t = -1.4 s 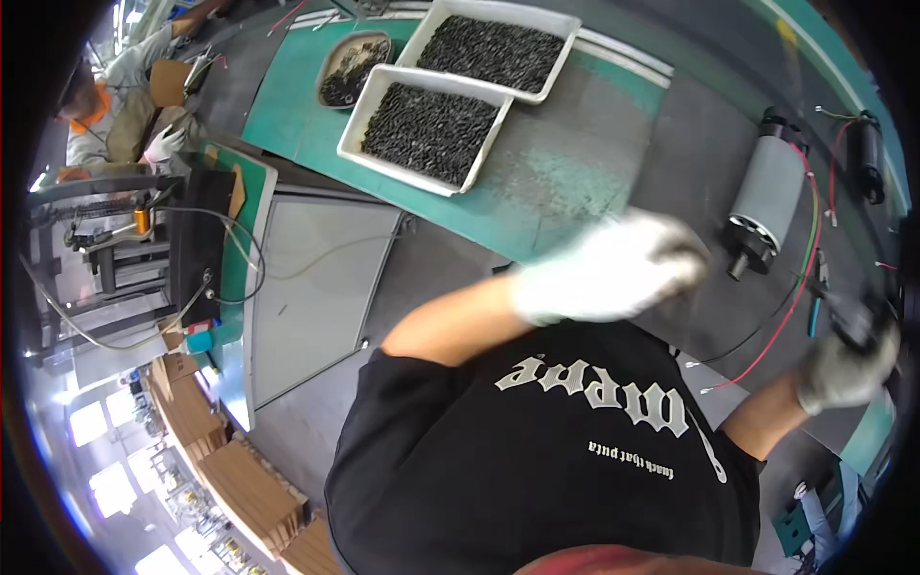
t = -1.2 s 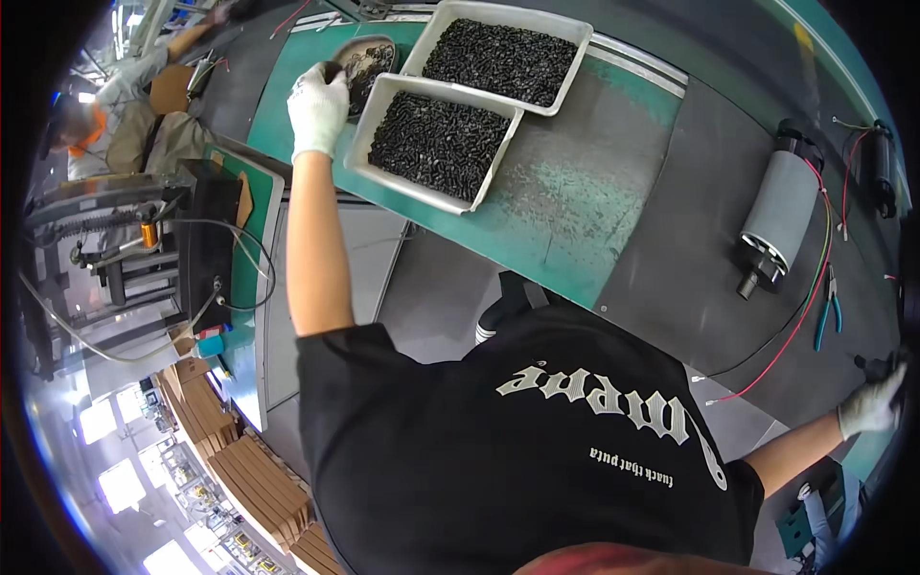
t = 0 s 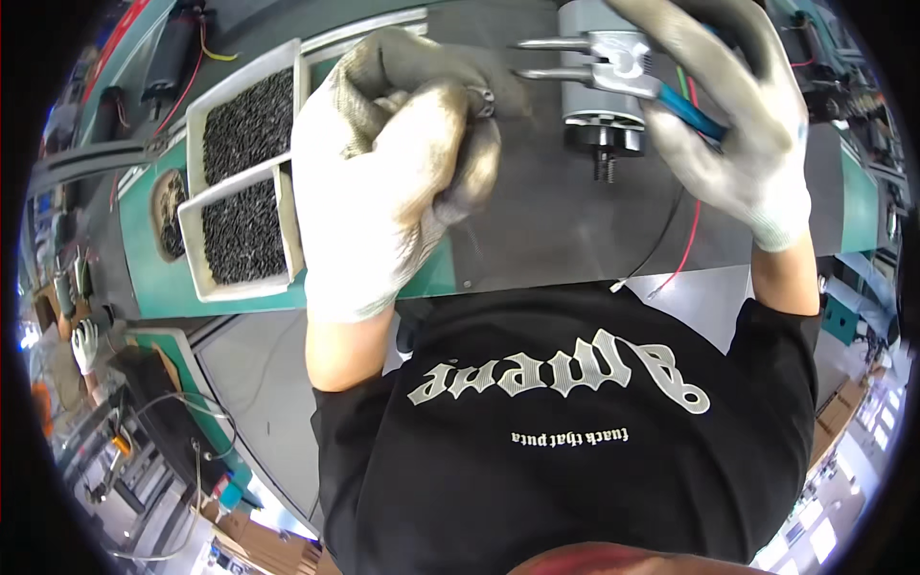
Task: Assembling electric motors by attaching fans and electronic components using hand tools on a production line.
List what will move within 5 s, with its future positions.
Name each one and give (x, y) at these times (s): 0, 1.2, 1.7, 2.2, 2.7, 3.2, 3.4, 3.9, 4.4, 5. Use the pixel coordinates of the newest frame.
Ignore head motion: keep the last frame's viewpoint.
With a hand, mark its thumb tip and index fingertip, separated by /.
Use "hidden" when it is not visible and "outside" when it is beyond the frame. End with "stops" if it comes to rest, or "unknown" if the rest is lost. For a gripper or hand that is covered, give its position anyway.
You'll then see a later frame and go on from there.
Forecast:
grey cylindrical electric motor with fan and wires: (604, 79) (617, 83) (726, 139) (788, 191) (793, 197) (775, 103) (651, 6) outside stops
grey cylindrical electric motor with fan and wires: (172, 52) (172, 52) (172, 52) (172, 52) (172, 52) (172, 52) (172, 52) (172, 52) (159, 35) outside
blue-handled snap ring pliers: (640, 75) (733, 91) (798, 241) (800, 169) (800, 128) hidden hidden hidden hidden (709, 118)
small dark snap ring: (483, 102) hidden hidden (711, 133) hidden hidden hidden hidden hidden hidden
left hand: (431, 77)/(449, 74) outside (715, 155)/(700, 26) (704, 270)/(750, 89) (696, 282)/(743, 159) (744, 201)/(761, 52) (650, 292)/(683, 233) (448, 246)/(430, 220) (460, 245)/(438, 216) (445, 240)/(422, 215)
right hand: (677, 92)/outside (723, 52)/(704, 47) (782, 261)/(771, 175) (825, 222)/(805, 120) (825, 151)/(801, 51) (663, 168)/(654, 109) (639, 8)/(634, 8) outside (163, 99)/(188, 91) outside

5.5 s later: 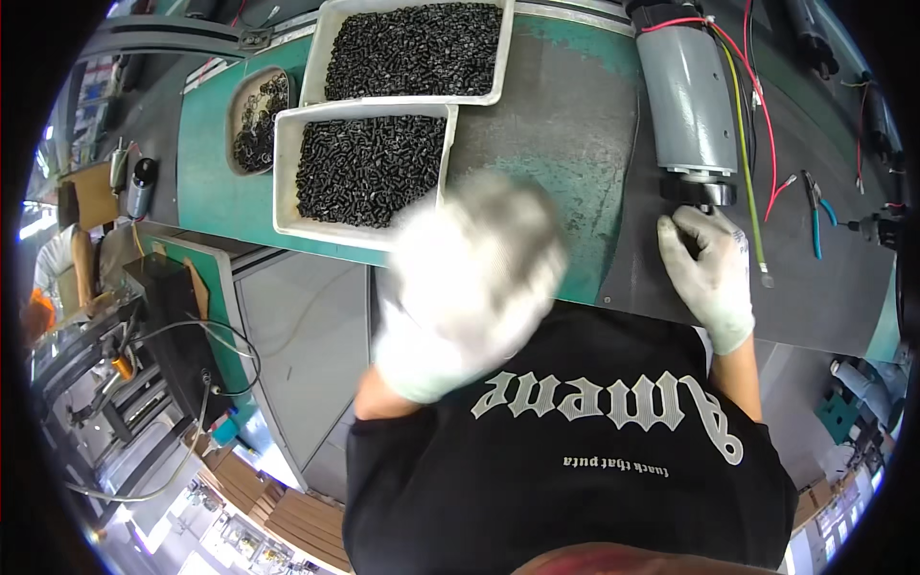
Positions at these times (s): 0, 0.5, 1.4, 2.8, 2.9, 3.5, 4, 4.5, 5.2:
grey cylindrical electric motor with fan and wires: (687, 101) (672, 100) (672, 100) (670, 142) (667, 141) (658, 141) (664, 151) (674, 113) (715, 136)
black pneumatic screwdriver: (884, 229) (884, 229) (885, 293) (824, 232) (817, 228) (801, 224) (799, 210) (845, 217) (840, 237)
left hand: (542, 242)/(540, 219) (374, 43)/(365, 16) (695, 213)/(730, 215) (660, 198)/(679, 202) (654, 194)/(674, 209) (643, 196)/(681, 206) (651, 197)/(687, 208) (684, 206)/(674, 221) (316, 174)/(303, 157)

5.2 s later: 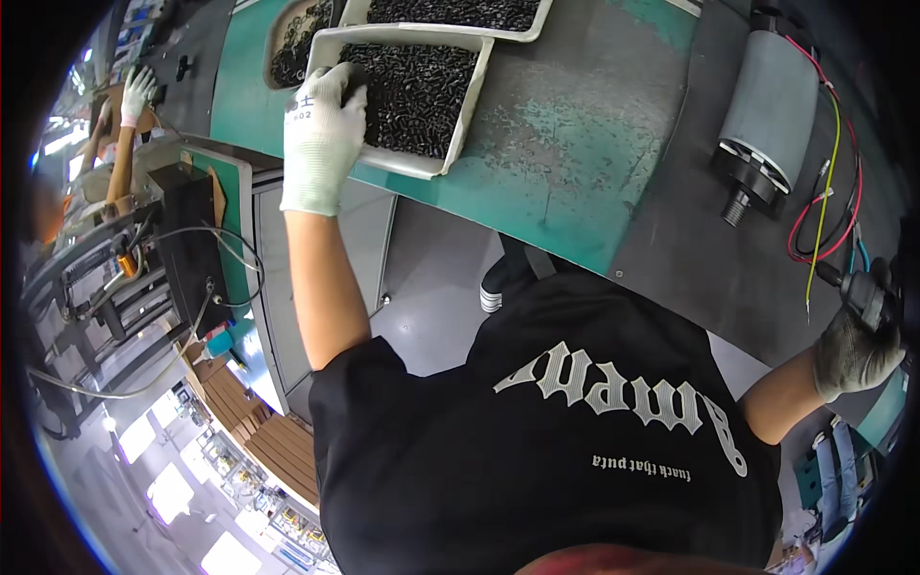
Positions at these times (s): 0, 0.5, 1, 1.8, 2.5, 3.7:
grey cylindrical electric motor with fan and wires: (768, 115) (768, 115) (768, 115) (768, 115) (765, 144) (787, 151)
black pneumatic screwdriver: (870, 299) (871, 337) (859, 356) (848, 349) (841, 284) hidden
left hand: (354, 89)/(344, 71) (404, 108)/(402, 83) (739, 234)/(770, 252) (746, 235)/(740, 266) (715, 198)/(736, 218) (756, 223)/(739, 219)

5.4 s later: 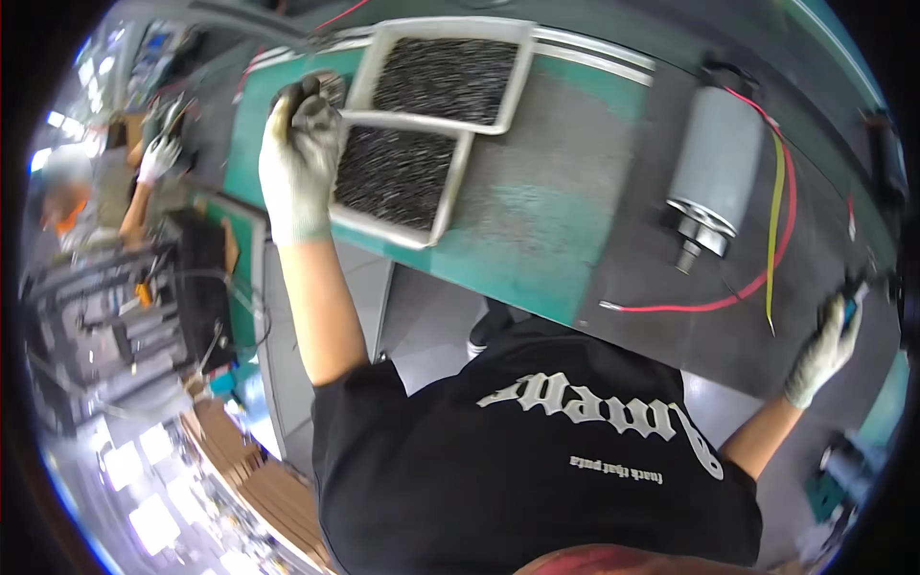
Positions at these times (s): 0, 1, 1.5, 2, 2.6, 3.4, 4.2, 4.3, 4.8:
grey cylindrical electric motor with fan and wires: (716, 161) (716, 161) (716, 161) (716, 161) (712, 166) (818, 370) (820, 167) (813, 72) (802, 10)
blue-handled snap ring pliers: (854, 298) (831, 317) (818, 267) (805, 249) (832, 165) (878, 343) (814, 233) stops
small dark snap ring: hidden (749, 203) (738, 181) (735, 180) (759, 227) (786, 306) hidden hidden hidden
left hand: (285, 107)/(291, 96) (719, 183)/(729, 183) (718, 170)/(716, 164) (715, 167)/(716, 162) (784, 111)/(714, 38) (744, 393)/(811, 310) (714, 348)/(768, 285) (630, 307)/(651, 256) (548, 279)/(543, 248)
right hand: (837, 292)/(848, 275) (807, 300)/(831, 208) (797, 267)/(814, 184) (792, 248)/(803, 172) (814, 185)/(797, 144) (885, 324)/(894, 255) (768, 153)/(759, 133) (783, 71)/(773, 78) outside

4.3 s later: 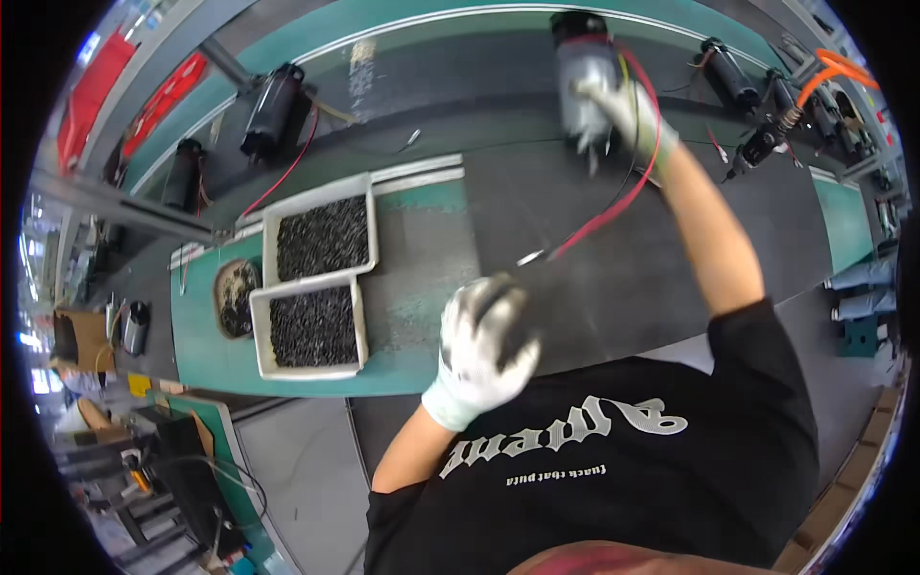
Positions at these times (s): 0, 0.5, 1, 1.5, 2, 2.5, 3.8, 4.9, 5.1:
grey cylindrical electric motor with fan and wires: (585, 79) (551, 39) (551, 39) (551, 39) (551, 39) (551, 39) (551, 39) hidden hidden
grey cylindrical electric motor with fan and wires: (273, 109) (273, 109) (285, 107) (348, 76) (567, 194) (557, 210) stops
black pneumatic screwdriver: (762, 142) (762, 142) (762, 142) (762, 142) (762, 142) (762, 142) hidden (716, 255) (708, 260)
left hand: (530, 337)/(516, 291) (472, 356)/(457, 334) (480, 350)/(466, 328) (469, 352)/(451, 331) (399, 322)/(392, 309) (297, 236)/(286, 219) (289, 225)/(285, 209) (536, 262)/(578, 271) (560, 268)/(574, 274)
right hand: (576, 94)/(576, 103) (301, 135)/(307, 133) (238, 164)/(249, 171) (357, 77)/(387, 71) (569, 292)/(586, 303) (729, 240)/(731, 223) unknown

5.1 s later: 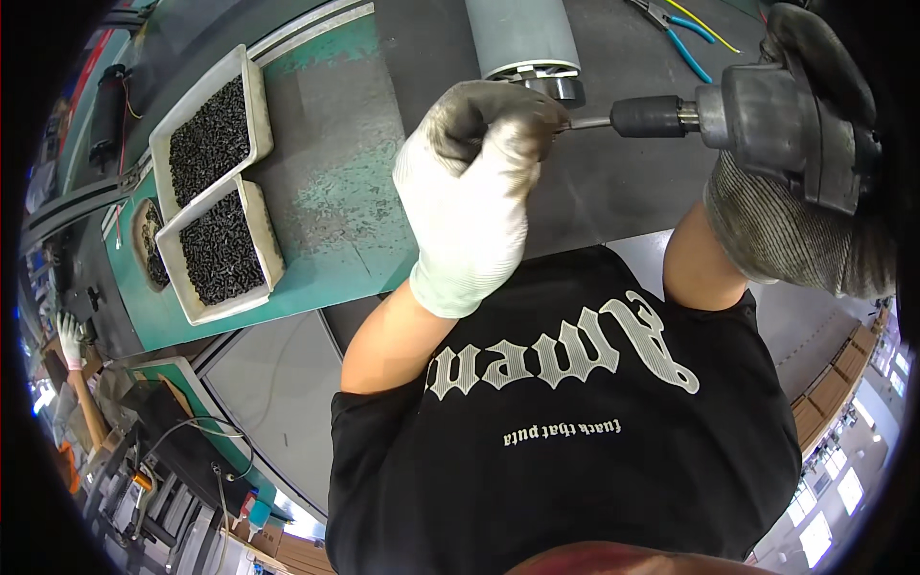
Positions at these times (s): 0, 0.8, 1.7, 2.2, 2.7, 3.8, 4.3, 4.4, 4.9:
grey cylindrical electric motor with fan and wires: (523, 33) (523, 33) (485, 64) (503, 62) (518, 17) (523, 44) stops
black pneumatic screwdriver: (791, 129) (685, 143) (682, 75) (636, 80) (763, 80) (757, 113) (799, 150) (784, 164) (693, 75)
left hand: (518, 95)/(548, 112) (533, 147)/(555, 179) (492, 135)/(518, 121) (505, 128)/(541, 121) (588, 124)/(578, 126) (225, 225)/(216, 201) (565, 146)/(604, 139) (590, 156)/(614, 170) (520, 124)/(550, 119)

